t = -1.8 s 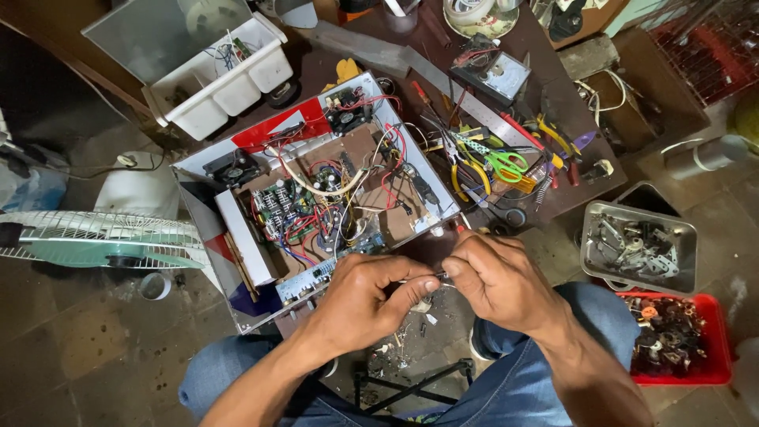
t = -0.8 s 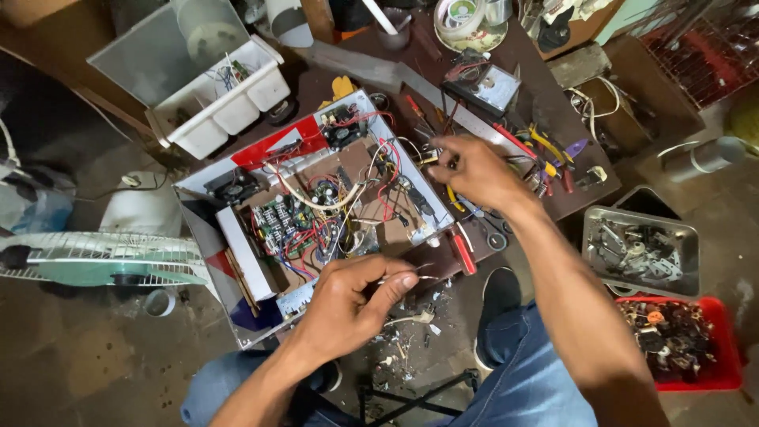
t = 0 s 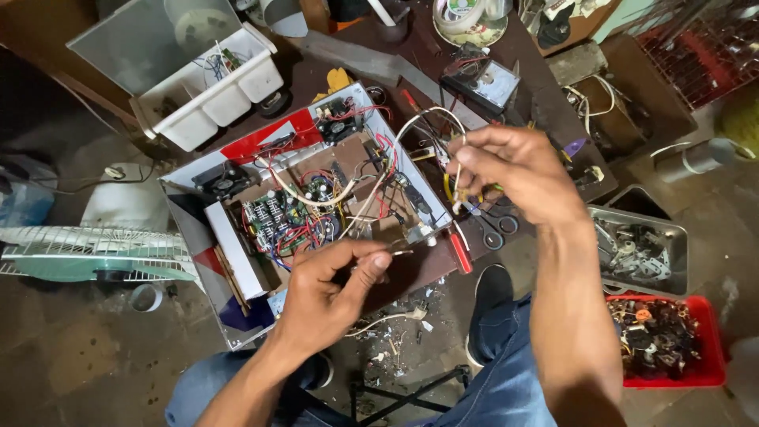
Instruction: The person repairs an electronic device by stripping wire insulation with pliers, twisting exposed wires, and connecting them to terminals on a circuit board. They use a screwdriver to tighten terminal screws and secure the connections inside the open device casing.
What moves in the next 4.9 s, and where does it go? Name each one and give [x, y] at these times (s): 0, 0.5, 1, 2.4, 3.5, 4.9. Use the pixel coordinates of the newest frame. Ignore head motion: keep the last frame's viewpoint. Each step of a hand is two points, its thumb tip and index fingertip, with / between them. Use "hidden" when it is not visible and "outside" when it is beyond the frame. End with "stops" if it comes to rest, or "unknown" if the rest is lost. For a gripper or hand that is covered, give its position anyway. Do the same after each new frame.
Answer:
thin white wire: [362, 213] [391, 216] [374, 239] [360, 253] [346, 233] [264, 223]
small circuit board with wire leads: [459, 205] [447, 231] [405, 247] [401, 234] [454, 151] hidden
left hand: [383, 262]/[391, 253] [401, 261]/[385, 232] [410, 259]/[391, 215] [398, 247]/[373, 217] [300, 230]/[316, 214] [251, 204]/[250, 190]
right hand: [460, 160]/[451, 150] [453, 188]/[439, 179] [439, 233]/[433, 225] [441, 221]/[429, 198] [466, 157]/[457, 144] [406, 151]/[396, 144]

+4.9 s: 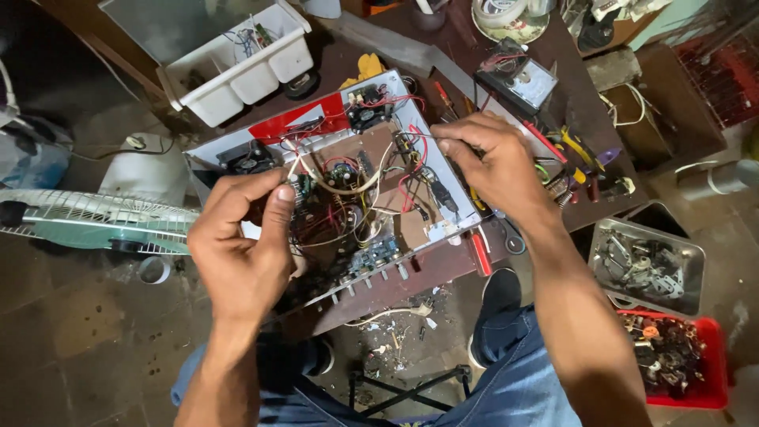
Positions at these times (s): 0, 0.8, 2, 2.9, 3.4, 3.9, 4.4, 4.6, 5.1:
thin white wire: [296, 208] [304, 223] [355, 143] [416, 197] [423, 195] [424, 196] [416, 198] [407, 179] [416, 174]
left hand: [284, 187]/[285, 173] [279, 207]/[284, 200] [415, 193]/[417, 199] [403, 187]/[419, 184] [412, 191]/[427, 182] [415, 188]/[425, 181] [436, 209]/[428, 179] [426, 188]/[427, 186] [421, 184]/[424, 181]
right hand: [440, 145]/[431, 137] [470, 125]/[461, 108] [464, 184]/[453, 167] [440, 206]/[436, 203] [447, 209]/[439, 205] [439, 205]/[436, 203] [440, 192]/[426, 181] [445, 199]/[443, 165] [444, 180]/[443, 173]

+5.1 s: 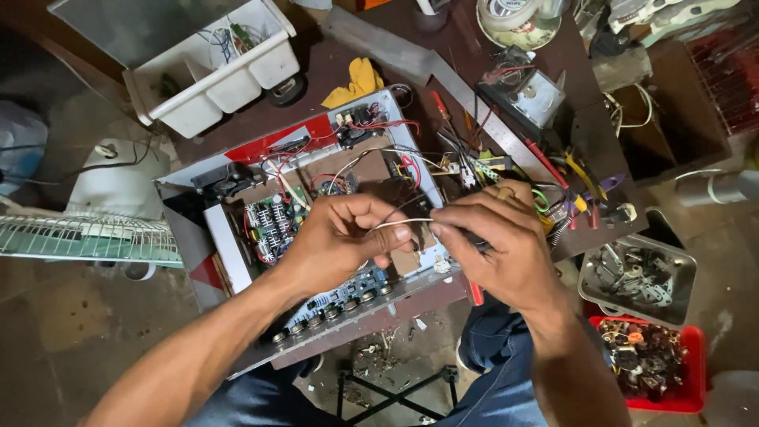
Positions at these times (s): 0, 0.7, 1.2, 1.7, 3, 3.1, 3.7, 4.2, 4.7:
thin white wire: [403, 222] [409, 233] [416, 236] [418, 235] [397, 230] [397, 234] [390, 222] [393, 232] [391, 233]
left hand: [408, 236]/[412, 231] [412, 236]/[411, 254] [409, 244]/[415, 244] [414, 243]/[420, 251] [412, 241]/[413, 229] [416, 238]/[416, 227] [410, 224]/[406, 209] [414, 242]/[389, 206] [417, 241]/[382, 196]
right hand: [433, 228]/[433, 220] [427, 244]/[433, 226] [429, 238]/[430, 235] [432, 236]/[435, 238] [445, 237]/[441, 220] [436, 234]/[435, 223] [434, 231]/[434, 224] [426, 235]/[429, 242] [443, 233]/[442, 255]

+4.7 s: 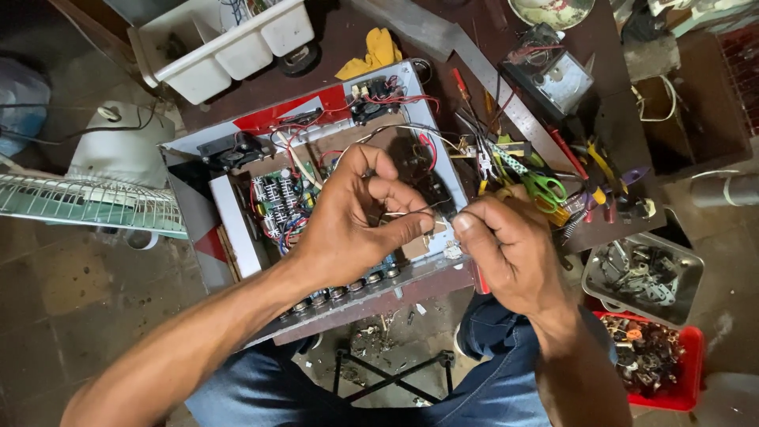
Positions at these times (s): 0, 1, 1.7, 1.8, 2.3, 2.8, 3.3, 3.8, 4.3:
thin white wire: [406, 215] [398, 214] [406, 216] [411, 215] [394, 217] [410, 233] [411, 235] stops
left hand: [433, 225]/[399, 174] [423, 222]/[382, 193] [428, 223]/[394, 185] [427, 220]/[392, 185] [412, 227]/[400, 200] [421, 247]/[423, 207] [424, 252]/[426, 205] stops
right hand: [460, 218]/[456, 241] [452, 218]/[457, 226] [441, 228]/[447, 215] [443, 218]/[451, 225] [475, 210]/[481, 195] [470, 206]/[469, 192] [471, 205]/[472, 191] [469, 206]/[471, 196] [468, 206]/[473, 198]

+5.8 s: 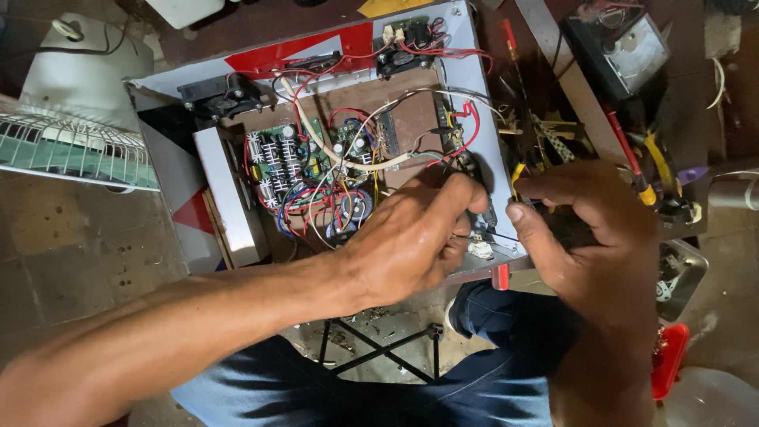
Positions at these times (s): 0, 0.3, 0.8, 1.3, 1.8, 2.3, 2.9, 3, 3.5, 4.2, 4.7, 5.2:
thin white wire: [460, 237] [461, 237] [451, 239] [442, 244] [448, 248] [451, 249] [442, 255] [443, 255] [456, 260] [439, 260] [444, 250] [448, 247]
left hand: [442, 253]/[475, 207] [434, 251]/[479, 208] [460, 251]/[468, 199] [455, 257]/[475, 186] [449, 261]/[470, 173] [444, 259]/[469, 189] [426, 184]/[444, 179] [412, 222]/[445, 221] [421, 243]/[422, 238] [428, 216]/[440, 214] [454, 224]/[446, 224] [450, 224]/[442, 220]
right hand: [517, 203]/[524, 190] [517, 204]/[520, 189] [523, 229]/[503, 188] [507, 256]/[482, 216] [493, 255]/[474, 241] [478, 269]/[466, 249] [465, 281]/[478, 253] [466, 281]/[478, 254] [473, 287]/[474, 254] [485, 276]/[466, 251] [471, 244]/[470, 248] [470, 233]/[462, 236]

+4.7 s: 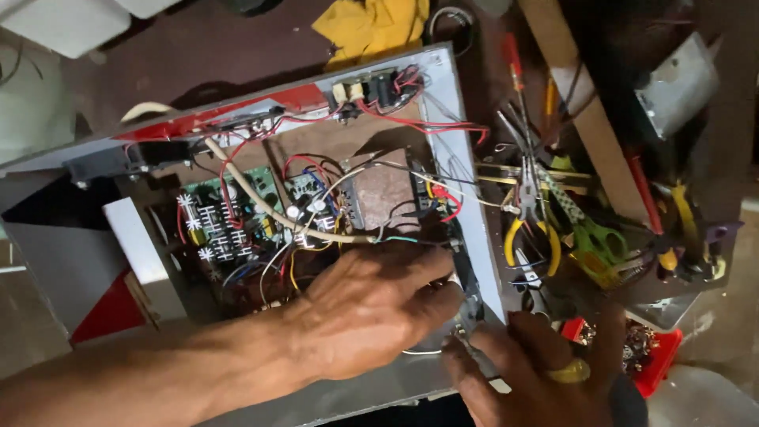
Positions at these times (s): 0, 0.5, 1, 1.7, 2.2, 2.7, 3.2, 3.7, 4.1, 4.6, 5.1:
thin white wire: [423, 352] [428, 352] [423, 355] [277, 266] [277, 263] [275, 261] [275, 260] [276, 261] [276, 260] [273, 264] [292, 251]
left hand: [437, 310]/[429, 307] [432, 311]/[422, 312] [430, 317]/[432, 308] [448, 323]/[438, 320] [479, 336]/[442, 317] [457, 320]/[441, 317] [459, 323]/[451, 314] [465, 325]/[449, 318] [460, 327]/[443, 323] [422, 323]/[435, 319] [426, 360]/[463, 369]
right hand: [455, 354]/[454, 357] [455, 340]/[445, 345] [456, 354]/[445, 349] [471, 352]/[444, 347] [470, 353]/[440, 342] [465, 356]/[437, 342] [459, 355]/[446, 357] [459, 358]/[443, 353] [464, 357]/[438, 345] [492, 419]/[491, 353] [531, 358]/[556, 324]

